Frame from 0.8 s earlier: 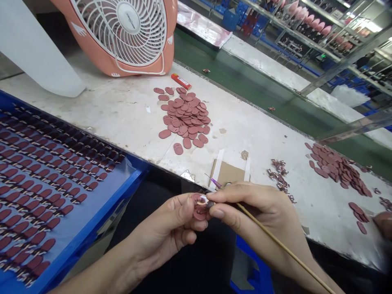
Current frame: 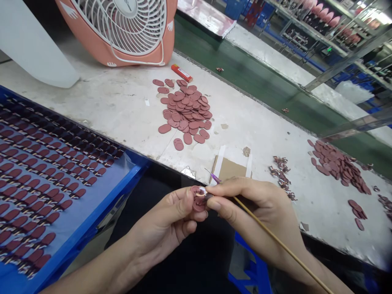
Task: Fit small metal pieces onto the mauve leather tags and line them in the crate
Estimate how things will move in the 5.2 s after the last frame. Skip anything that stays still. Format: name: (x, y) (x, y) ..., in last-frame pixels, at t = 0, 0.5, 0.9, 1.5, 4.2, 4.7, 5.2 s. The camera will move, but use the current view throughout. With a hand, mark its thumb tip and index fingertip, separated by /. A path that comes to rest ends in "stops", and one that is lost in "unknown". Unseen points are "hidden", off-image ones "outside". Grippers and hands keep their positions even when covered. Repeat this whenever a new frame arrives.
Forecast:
mauve leather tag with metal piece: (200, 197) (200, 196) (202, 196) (201, 195) (49, 246) (44, 252) hidden
thin wooden tool with purple tip: (268, 231) (270, 232) (272, 234) (269, 233) hidden hidden (241, 195)
left hand: (199, 196)/(202, 198) (199, 195)/(202, 197) (201, 194)/(203, 196) (199, 194)/(201, 197) (48, 255)/(52, 251) (45, 257)/(51, 253) (86, 186)/(91, 178)

